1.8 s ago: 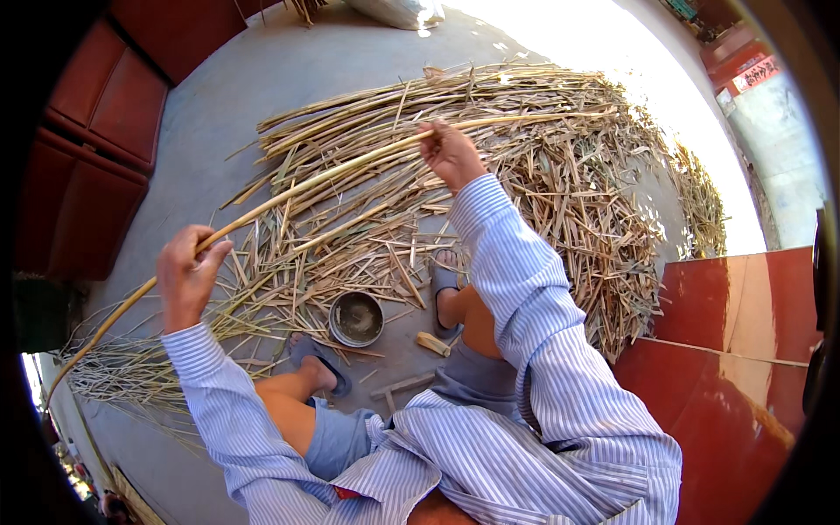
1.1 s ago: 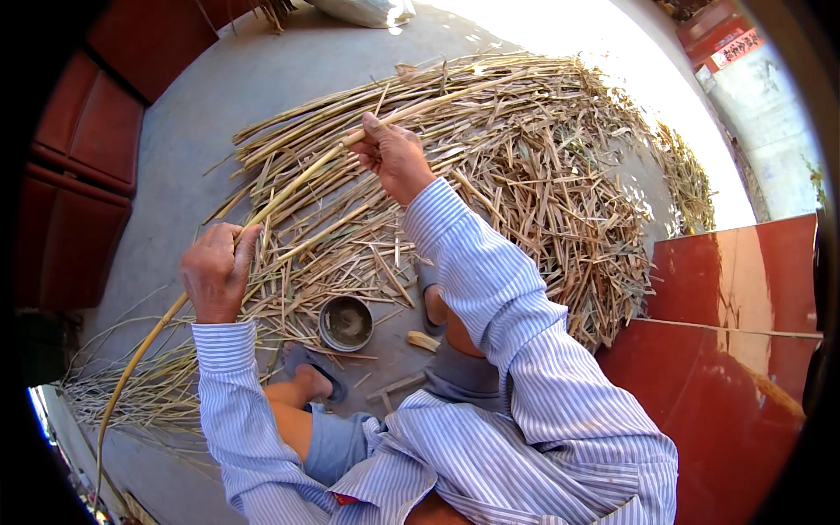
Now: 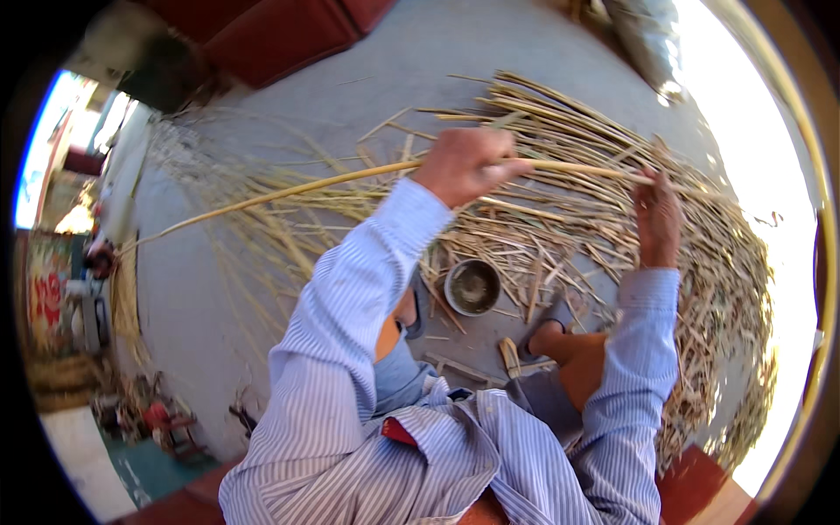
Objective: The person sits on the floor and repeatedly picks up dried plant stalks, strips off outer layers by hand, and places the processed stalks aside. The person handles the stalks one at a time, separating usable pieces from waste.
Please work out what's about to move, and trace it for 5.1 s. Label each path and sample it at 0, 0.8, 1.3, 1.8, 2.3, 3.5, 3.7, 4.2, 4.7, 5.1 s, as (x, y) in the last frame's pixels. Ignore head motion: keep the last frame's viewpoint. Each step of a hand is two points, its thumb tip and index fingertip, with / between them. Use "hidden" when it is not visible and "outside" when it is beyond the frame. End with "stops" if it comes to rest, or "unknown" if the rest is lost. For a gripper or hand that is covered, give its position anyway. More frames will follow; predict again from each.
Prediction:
long dried plant stalk: (409, 165) (522, 176) (532, 176) (545, 180) (551, 181) (574, 167) (579, 185) (589, 183) (591, 175) (593, 188)
left hand: (526, 171)/(504, 164) (492, 185)/(476, 176) (475, 189)/(461, 179) (481, 190)/(469, 181) (495, 190)/(481, 180) (509, 170)/(489, 168) (524, 182)/(509, 179) (544, 184)/(527, 180) (529, 181)/(506, 177) (538, 197)/(506, 191)
right hand: (664, 174)/(649, 171) (657, 167)/(645, 164) (622, 164)/(613, 163) (671, 179)/(661, 181) (642, 177)/(633, 170) (730, 222)/(724, 208) (735, 240)/(726, 224) (682, 198)/(677, 193) (685, 190)/(677, 189) (689, 191)/(682, 190)

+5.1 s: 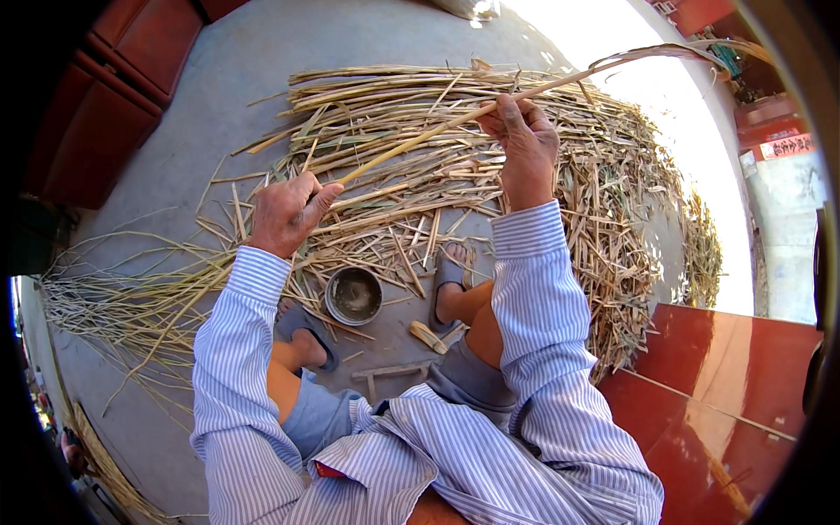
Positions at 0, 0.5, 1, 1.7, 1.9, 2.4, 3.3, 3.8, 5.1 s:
long dried plant stalk: (394, 151) (394, 143) (385, 146) (420, 127) (433, 144) (436, 144) (380, 185) (325, 196) (212, 228)
left hand: (341, 191)/(311, 201) (303, 198)/(276, 208) (353, 168)/(341, 168) (361, 161)/(345, 162) (377, 177)/(360, 177) (387, 183)/(367, 183) (322, 235)/(305, 231) (318, 215)/(302, 218) (254, 212)/(238, 221)
right hand: (508, 97)/(501, 100) (525, 102)/(515, 90) (461, 116)/(441, 119) (541, 119)/(552, 107) (509, 116)/(517, 107) (510, 135)/(528, 137) (469, 96)/(464, 117) (396, 120)/(379, 132) (449, 118)/(439, 122)

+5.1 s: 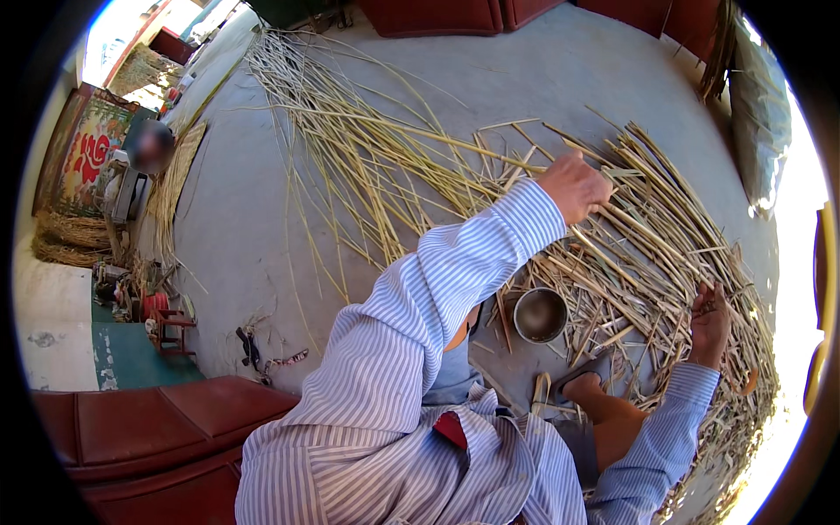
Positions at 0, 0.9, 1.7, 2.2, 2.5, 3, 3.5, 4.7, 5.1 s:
long dried plant stalk: (538, 169) (658, 266) (655, 290) (629, 282) (641, 277) (616, 252) (576, 133) hidden hidden
long dried plant stalk: hidden hidden hidden hidden hidden hidden hidden (683, 291) (662, 282)
left hand: (600, 208)/(588, 200) (646, 266)/(633, 251) (641, 293)/(631, 277) (623, 286)/(612, 271) (634, 282)/(624, 267) (622, 261)/(615, 251) (653, 215)/(662, 214) (565, 277)/(570, 259) (559, 296)/(578, 277)
right hand: (720, 286)/(712, 281) (732, 294)/(725, 287) (746, 313)/(736, 314) (752, 393)/(742, 382) (719, 304)/(710, 300) (743, 315)/(737, 315) (713, 351)/(709, 351) (576, 250)/(573, 254) (625, 278)/(622, 280)

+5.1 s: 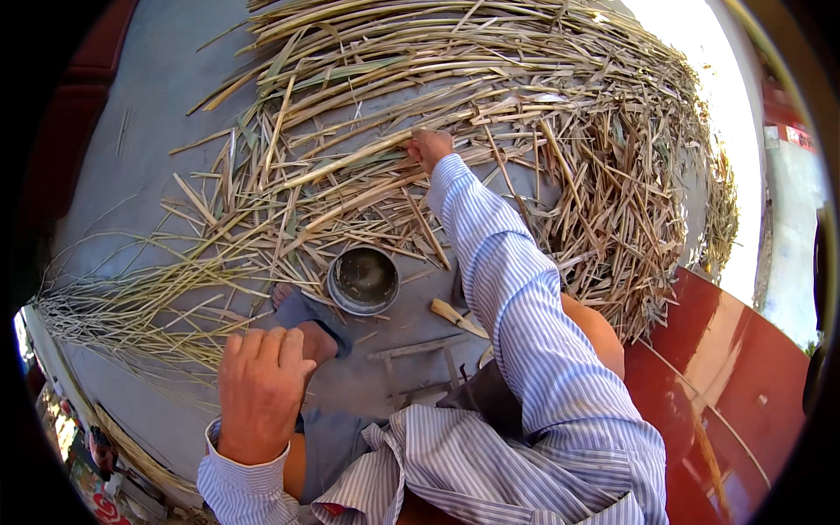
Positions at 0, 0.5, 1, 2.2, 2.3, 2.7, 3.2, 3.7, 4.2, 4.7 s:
long dried plant stalk: (440, 126) (466, 117) outside (651, 518) (637, 505) (540, 429) outside (508, 482) (531, 488) (538, 450)
left hand: (309, 368)/(297, 332) (277, 290)/(255, 256) (287, 253)/(230, 252) (153, 313)/(126, 330) (176, 290)/(137, 312) (217, 357)/(167, 390) (219, 293)/(167, 277) (223, 299)/(179, 304) (260, 332)/(196, 352) (200, 260)/(158, 281)
right hand: (413, 130)/(413, 134) (397, 102)/(392, 108) (487, 90)/(446, 108) (603, 86)/(582, 73) (603, 83)/(580, 71) (600, 89)/(590, 90) (585, 91)/(568, 88) (627, 95)/(614, 84) (618, 96)/(602, 103) (645, 125)/(633, 113)

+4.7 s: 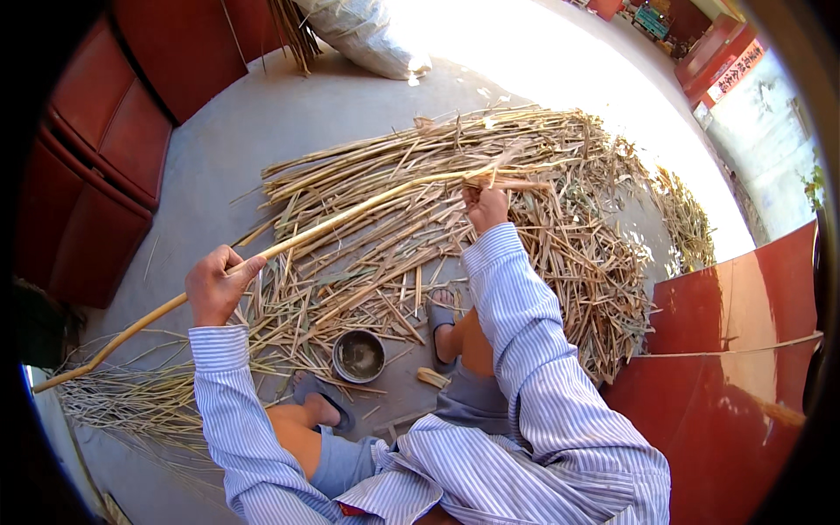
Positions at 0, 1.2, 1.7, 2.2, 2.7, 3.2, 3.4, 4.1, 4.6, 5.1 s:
long dried plant stalk: (328, 224) (306, 238) (327, 283) (311, 237) (305, 234) (310, 241) (295, 252) (318, 269) (291, 276) (279, 299)
left hand: (259, 259)/(235, 274) (230, 285)/(213, 296) (283, 313)/(260, 316) (216, 301)/(200, 303) (241, 275)/(230, 288) (249, 290)/(230, 292) (298, 260)/(283, 258) (304, 293)/(289, 295) (290, 288)/(276, 288) (327, 271)/(309, 268)
right hand: (479, 178)/(472, 176) (443, 170)/(430, 172) (460, 175)/(457, 184) (464, 163)/(453, 166) (450, 159)/(437, 159) (444, 165)/(439, 176) (366, 197)/(362, 212) (419, 168)/(412, 170) (412, 163)/(402, 168) (375, 182)/(377, 195)

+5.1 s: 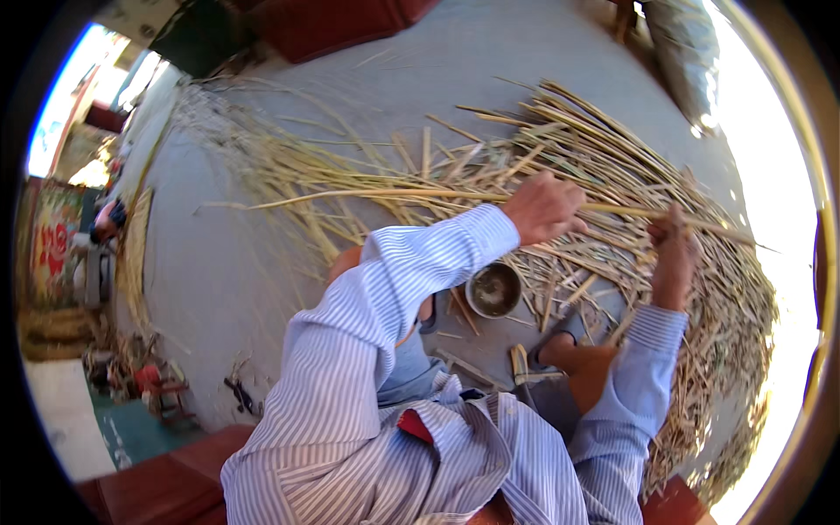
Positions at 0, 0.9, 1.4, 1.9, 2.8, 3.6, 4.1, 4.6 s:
long dried plant stalk: (518, 199) (623, 219) (619, 216) (626, 215) (615, 219) (621, 209) (608, 202) (607, 201)
left hand: (582, 224)/(569, 205) (542, 202)/(518, 201) (572, 200)/(553, 199) (585, 208)/(565, 202) (565, 210)/(542, 206) (531, 195)/(511, 185) (574, 192)/(554, 187) (581, 202)/(559, 193)
right hand: (676, 206)/(662, 213) (739, 255)/(733, 248) (739, 260)/(730, 257) (700, 228)/(690, 226) (746, 270)/(739, 262) (748, 271)/(739, 269) (743, 272)/(734, 270) (714, 237)/(704, 231)

